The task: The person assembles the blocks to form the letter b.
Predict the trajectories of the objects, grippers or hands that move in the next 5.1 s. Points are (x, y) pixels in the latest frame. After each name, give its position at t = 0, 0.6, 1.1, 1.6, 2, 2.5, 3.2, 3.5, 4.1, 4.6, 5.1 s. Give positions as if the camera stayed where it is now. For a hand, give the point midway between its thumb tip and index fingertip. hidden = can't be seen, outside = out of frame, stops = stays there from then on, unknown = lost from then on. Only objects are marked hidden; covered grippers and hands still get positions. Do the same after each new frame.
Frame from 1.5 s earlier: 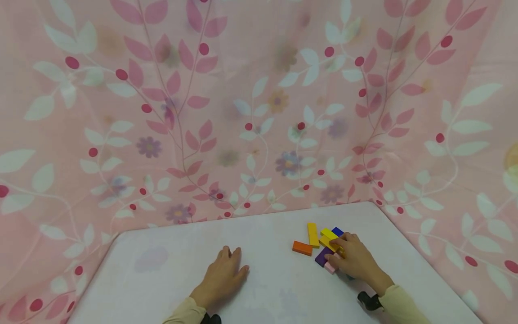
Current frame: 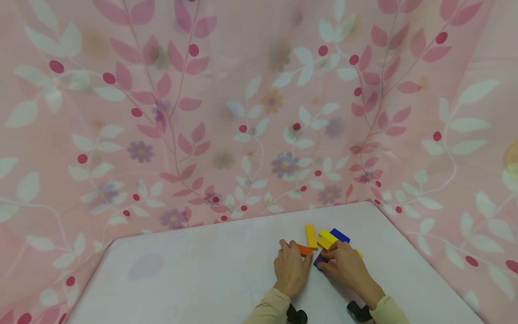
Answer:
orange block: (304, 250) (298, 249) (277, 254) (255, 266) (249, 276) (246, 278) (246, 274) (249, 274) (251, 271) stops
purple block: (320, 260) (316, 265) (301, 274) (278, 282) (263, 286) (259, 291) (254, 298) stops
left hand: (302, 252) (297, 254) (277, 256) (255, 267) (248, 277) (244, 279) (245, 273) (246, 274) (251, 277) (249, 278) (254, 286)
right hand: (319, 264) (315, 269) (299, 278) (274, 286) (259, 292) (255, 296) (250, 304) (248, 306) (246, 300) stops

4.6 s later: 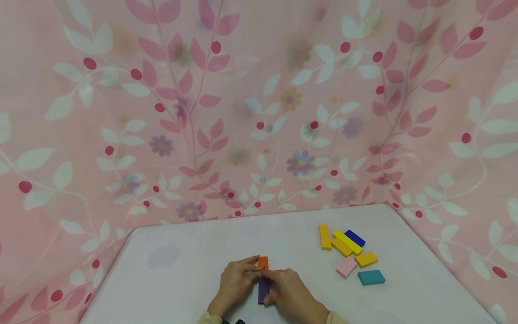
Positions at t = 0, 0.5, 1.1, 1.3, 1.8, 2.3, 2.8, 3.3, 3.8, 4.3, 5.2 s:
long golden-yellow block: (325, 237) (325, 237) (325, 237) (325, 237) (325, 237) (325, 237) (325, 237) (325, 237) (325, 237) (324, 236) (315, 241)
left hand: (261, 273) (266, 281) (267, 282) (266, 280) (267, 283) stops
right hand: (258, 291) (259, 291) (261, 293) (260, 293) (261, 291) (260, 291) (260, 294) (260, 294) (266, 285) (317, 245) (314, 248)

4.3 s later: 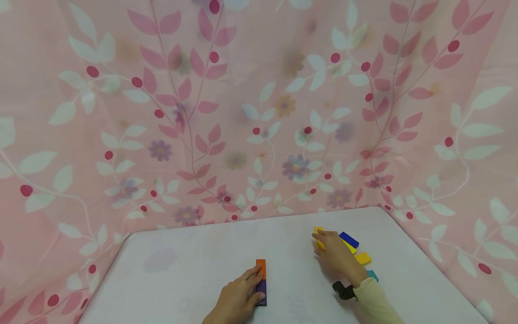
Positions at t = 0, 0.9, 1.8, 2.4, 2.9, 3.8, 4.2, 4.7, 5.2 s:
long golden-yellow block: (319, 238) (311, 243) (278, 245) (262, 244) (260, 245) (259, 248) (259, 251) stops
left hand: (263, 288) (263, 288) (263, 288) (263, 287) (264, 288) (265, 290) (265, 295) (266, 300) (266, 299)
right hand: (312, 246) (309, 250) (275, 252) (260, 253) (256, 252) (257, 257) (257, 261) stops

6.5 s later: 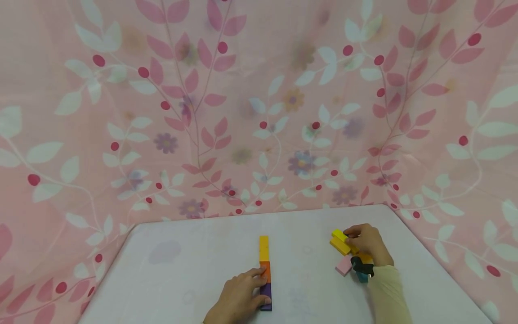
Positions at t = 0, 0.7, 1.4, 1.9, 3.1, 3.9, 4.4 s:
long bright yellow block: (342, 237) (337, 234) (320, 230) (307, 225) (278, 224) (267, 223) (264, 224)
short golden-yellow block: (340, 246) (340, 246) (326, 249) (319, 251) (326, 253) stops
right hand: (346, 239) (340, 236) (321, 233) (307, 229) (279, 224) (267, 224) (265, 226)

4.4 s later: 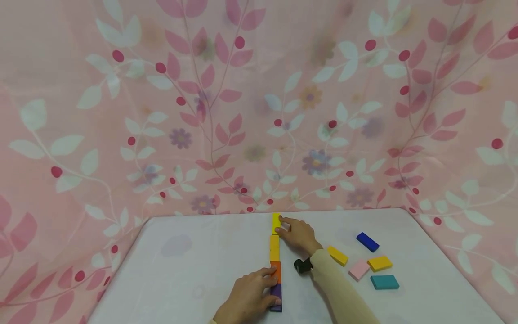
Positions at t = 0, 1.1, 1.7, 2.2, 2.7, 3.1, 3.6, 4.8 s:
short golden-yellow block: (338, 256) (338, 256) (338, 256) (338, 256) (340, 257) (333, 252) (311, 252) (291, 249)
right hand: (276, 226) (275, 227) (286, 230) (315, 236) (343, 259) (333, 257) (310, 255) (295, 247)

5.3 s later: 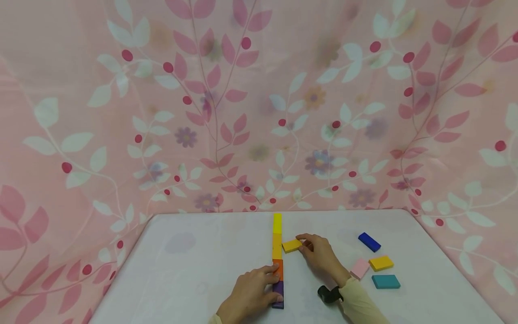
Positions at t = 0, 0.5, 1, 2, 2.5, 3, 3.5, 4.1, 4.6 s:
dark blue block: (370, 241) (370, 241) (370, 241) (362, 239) (360, 240) (339, 238) (317, 241) (313, 244) (312, 246)
right hand: (297, 245) (306, 239) (362, 231) (358, 239) (362, 241) (341, 241) (319, 243) (314, 247) (314, 250)

